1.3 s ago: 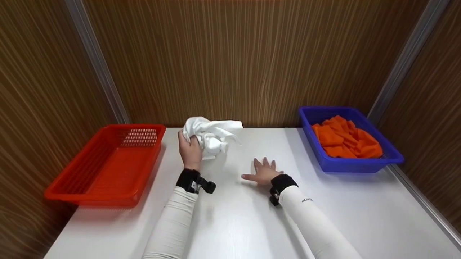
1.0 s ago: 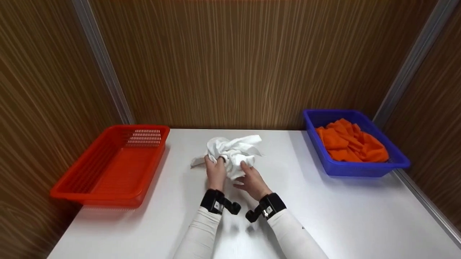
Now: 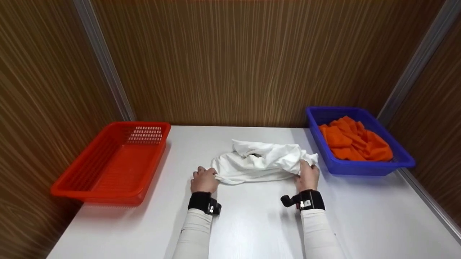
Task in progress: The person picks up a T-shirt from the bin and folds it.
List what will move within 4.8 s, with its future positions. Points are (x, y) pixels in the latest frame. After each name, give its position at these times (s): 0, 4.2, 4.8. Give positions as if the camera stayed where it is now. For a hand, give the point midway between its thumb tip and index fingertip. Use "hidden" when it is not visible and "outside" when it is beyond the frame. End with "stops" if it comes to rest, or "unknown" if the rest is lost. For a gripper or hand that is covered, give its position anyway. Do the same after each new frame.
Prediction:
white T-shirt: (263, 163) (267, 165) (264, 172)
left hand: (223, 176) (210, 161) (210, 164)
right hand: (307, 156) (340, 150) (324, 152)

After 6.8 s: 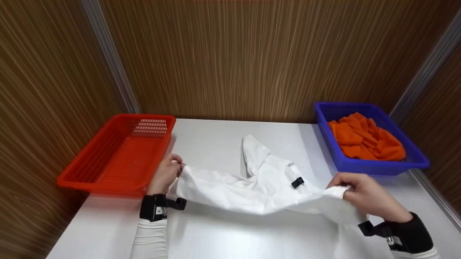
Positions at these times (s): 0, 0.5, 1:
white T-shirt: (263, 191) (263, 194) (266, 172)
left hand: (186, 162) (206, 195) (196, 141)
right hand: (338, 188) (329, 189) (333, 151)

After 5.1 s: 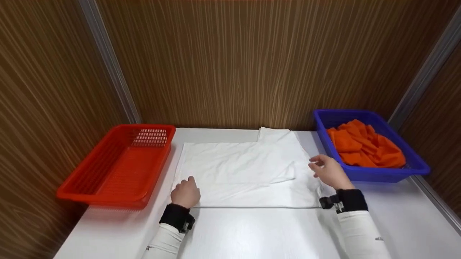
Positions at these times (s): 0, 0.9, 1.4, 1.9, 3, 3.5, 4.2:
white T-shirt: (251, 176) (253, 176) (253, 177) (257, 184) (253, 187) stops
left hand: (197, 184) (201, 192) (203, 193) (207, 200) (198, 185) (198, 186) (189, 161)

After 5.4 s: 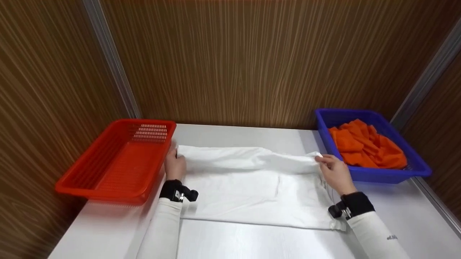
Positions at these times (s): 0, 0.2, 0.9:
left hand: (187, 152) (187, 166) unknown
right hand: (321, 161) (321, 177) unknown

